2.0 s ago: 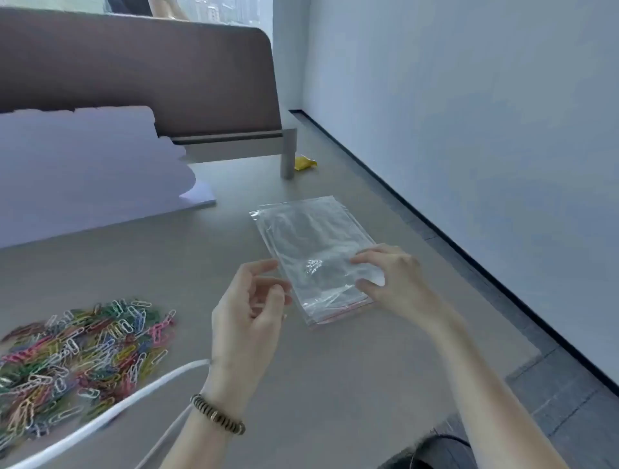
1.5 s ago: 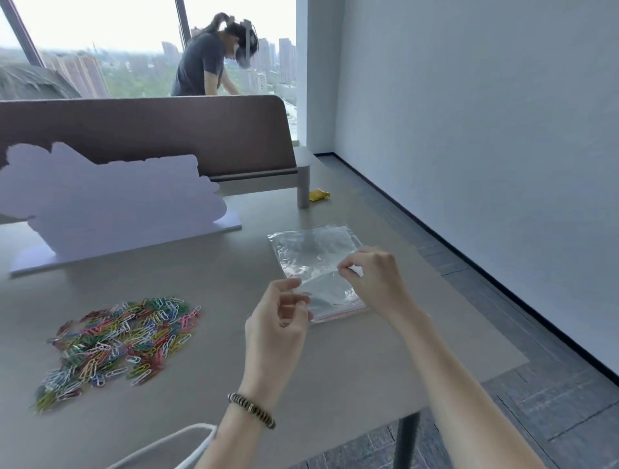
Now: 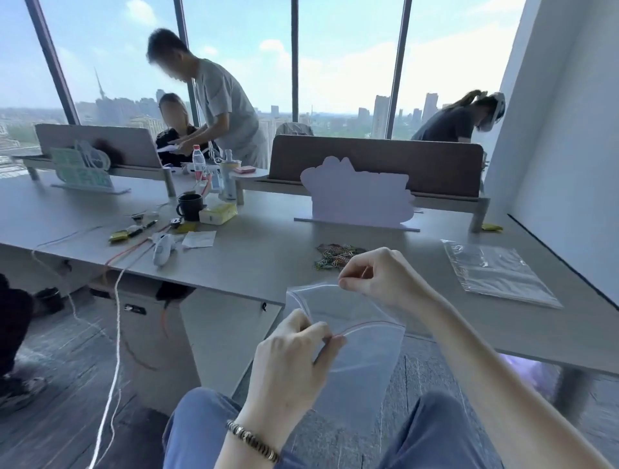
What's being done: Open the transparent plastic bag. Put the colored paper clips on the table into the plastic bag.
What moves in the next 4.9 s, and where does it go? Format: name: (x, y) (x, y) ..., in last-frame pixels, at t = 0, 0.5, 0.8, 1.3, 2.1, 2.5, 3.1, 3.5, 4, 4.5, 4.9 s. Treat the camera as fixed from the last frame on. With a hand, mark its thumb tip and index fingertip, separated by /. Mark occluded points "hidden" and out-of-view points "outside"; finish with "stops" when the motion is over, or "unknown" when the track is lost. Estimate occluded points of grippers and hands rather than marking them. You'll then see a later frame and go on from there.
transparent plastic zip bag: (353, 356) (341, 346) (343, 345) (340, 357) (342, 348) (342, 342) (335, 348) (333, 349) (332, 344) stops
pile of colored paper clips: (339, 256) (339, 256) (339, 256) (339, 256) (344, 259) (339, 258) (339, 268) stops
left hand: (345, 334)/(327, 346) (328, 336)/(321, 342) (333, 343)/(319, 349) (336, 357)/(325, 361) (341, 342)/(333, 354) (341, 337)/(333, 348) (334, 335)/(326, 344) (331, 330)/(324, 340) (330, 331)/(324, 341) (327, 331)/(322, 341) (325, 329)/(319, 339)
right hand: (341, 285)/(342, 286) (338, 299)/(337, 300) (344, 302)/(343, 305) (349, 291)/(348, 294) (361, 247)/(366, 247) (347, 267)/(351, 264) (364, 284)/(363, 289) (342, 304)/(335, 308) (357, 292)/(344, 288) (360, 285)/(350, 282) (350, 297)/(339, 295)

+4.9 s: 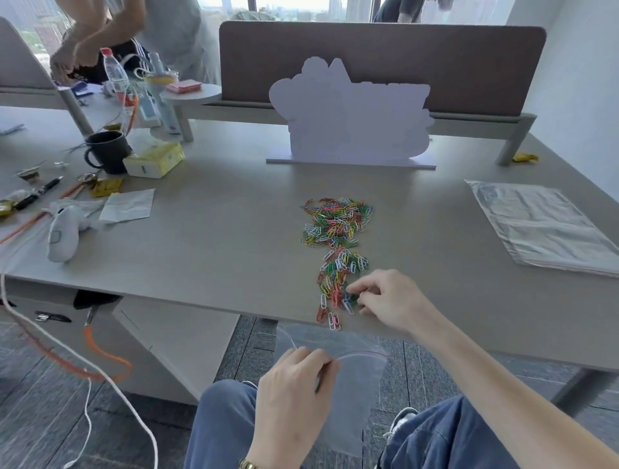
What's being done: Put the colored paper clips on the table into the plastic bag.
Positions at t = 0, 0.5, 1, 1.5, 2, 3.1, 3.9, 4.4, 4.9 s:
transparent plastic zip bag: (340, 387) (334, 383) (330, 381) (326, 377) (322, 374) (315, 372) (311, 371) (299, 369) (300, 367)
pile of colored paper clips: (339, 251) (336, 249) (334, 249) (332, 247) (328, 248) (327, 237) (328, 231) stops
left hand: (335, 363)/(326, 375) (329, 360)/(318, 374) (326, 356)/(317, 370) (322, 353)/(313, 366) (320, 351)/(311, 363) (310, 351)/(302, 364) (306, 351)/(297, 367) (293, 345)/(284, 362) (296, 346)/(286, 362)
right hand: (364, 296)/(346, 291) (389, 270)/(373, 266) (359, 293)/(339, 291) (371, 266)/(357, 262) (346, 317)/(326, 318) (327, 313)/(305, 312) (319, 276)/(301, 278) (298, 270)/(276, 257) (324, 276)/(300, 275)

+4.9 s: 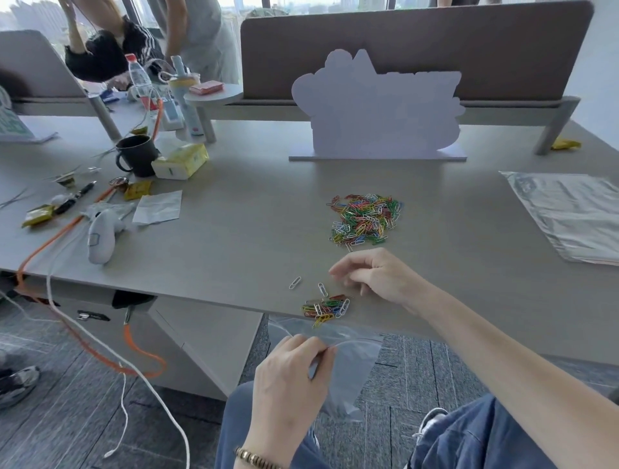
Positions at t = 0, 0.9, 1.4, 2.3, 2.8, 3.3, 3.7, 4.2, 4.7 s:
transparent plastic zip bag: (338, 369) (332, 371) (329, 372) (347, 371) (367, 361) (378, 364) (376, 372) (373, 374) (367, 372)
pile of colored paper clips: (360, 228) (365, 220) (365, 220) (365, 220) (359, 221) (350, 230) (353, 268) (346, 271) (343, 271)
left hand: (332, 348)/(323, 364) (327, 350)/(317, 366) (325, 352)/(314, 367) (345, 352)/(336, 367) (372, 350)/(360, 363) (378, 356)/(369, 368) (373, 357)/(364, 368) (369, 354)/(358, 369) (363, 353)/(353, 368)
right hand: (357, 276)/(332, 275) (349, 295)/(321, 296) (332, 282)/(304, 272) (402, 223)/(394, 218) (368, 197)/(379, 192) (351, 220)/(348, 218) (361, 236)/(348, 231) (394, 291)/(366, 293) (402, 266)/(379, 259)

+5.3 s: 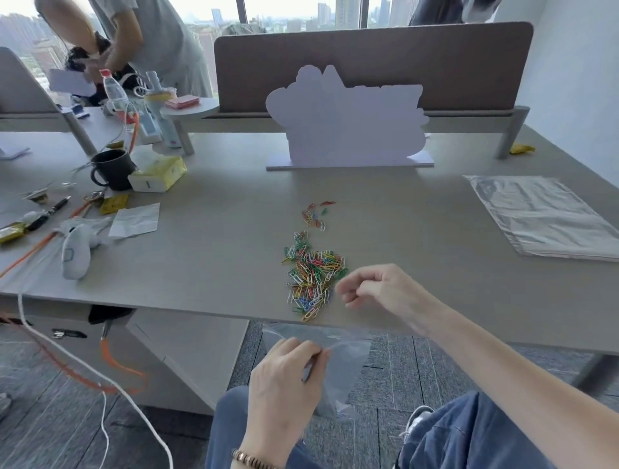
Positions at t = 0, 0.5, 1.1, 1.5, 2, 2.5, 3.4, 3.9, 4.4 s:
transparent plastic zip bag: (331, 370) (330, 370) (322, 371) (320, 371) (319, 371) (318, 368) (314, 370) (304, 367) (301, 367)
pile of colored paper clips: (314, 274) (310, 274) (308, 274) (306, 275) (303, 272) (301, 272) (296, 272) (291, 277) (284, 277)
left hand: (327, 351)/(320, 364) (328, 350)/(320, 363) (319, 352)/(312, 363) (317, 351)/(310, 362) (318, 348)/(312, 357) (315, 346)/(308, 358) (310, 349)/(304, 360) (302, 344)/(295, 354) (297, 345)/(291, 354)
right hand: (364, 292)/(341, 294) (346, 294)/(323, 291) (356, 259)/(342, 250) (350, 286)/(320, 275) (350, 296)/(326, 297) (341, 270)/(318, 259) (335, 263)/(324, 249) (322, 288)/(296, 278) (324, 293)/(302, 291)

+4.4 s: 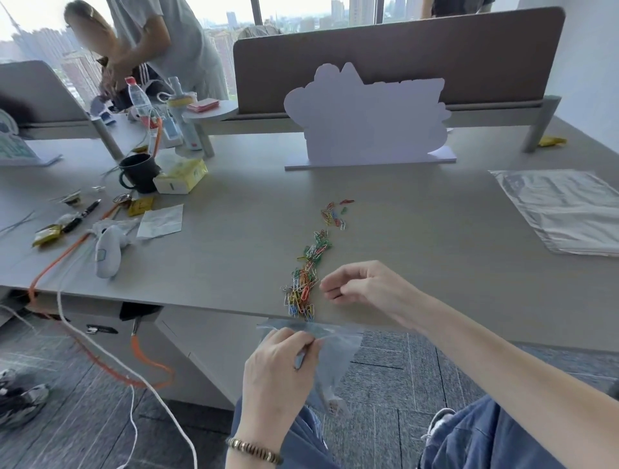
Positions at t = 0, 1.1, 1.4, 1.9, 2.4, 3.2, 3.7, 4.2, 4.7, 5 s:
transparent plastic zip bag: (325, 366) (321, 364) (319, 365) (321, 365) (319, 364) (305, 366) (298, 365) (295, 366) (302, 367) (314, 367)
pile of colored paper clips: (306, 276) (303, 286) (303, 290) (306, 287) (310, 260) (314, 247) (318, 240) stops
left hand: (320, 343)/(315, 353) (316, 343)/(312, 352) (316, 344)/(312, 352) (317, 342)/(312, 353) (316, 344)/(308, 356) (304, 341)/(297, 353) (294, 342)/(289, 351) (293, 343)/(285, 355) (301, 347)/(295, 355) (316, 348)/(305, 361)
right hand: (347, 292)/(324, 290) (312, 270)/(292, 263) (324, 284)/(297, 286) (338, 294)/(313, 295) (344, 290)/(325, 291) (319, 285)/(292, 278) (313, 290)/(282, 286) (317, 290)/(289, 291) (342, 271)/(317, 265) (362, 228)/(363, 219)

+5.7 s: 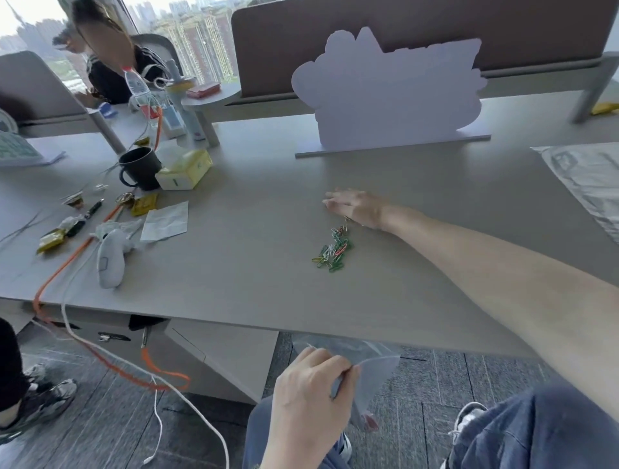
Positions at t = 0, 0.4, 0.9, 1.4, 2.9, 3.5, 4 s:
transparent plastic zip bag: (356, 379) (365, 382) (361, 393) (355, 394) (339, 392) (332, 392) (326, 390)
pile of colored paper clips: (335, 245) (327, 271) (348, 307) (340, 312) (322, 316) (316, 311) (309, 314)
left hand: (356, 367)/(346, 382) (362, 365)/(354, 378) (358, 370)/(349, 384) (355, 368)/(341, 382) (337, 365)/(327, 378) (330, 365)/(322, 378) (325, 365)/(315, 378)
right hand: (329, 206)/(325, 203) (313, 261)/(302, 267) (350, 257)/(332, 267) (372, 305)/(350, 305) (366, 305)/(331, 303) (352, 282)/(324, 276) (349, 305)/(321, 307)

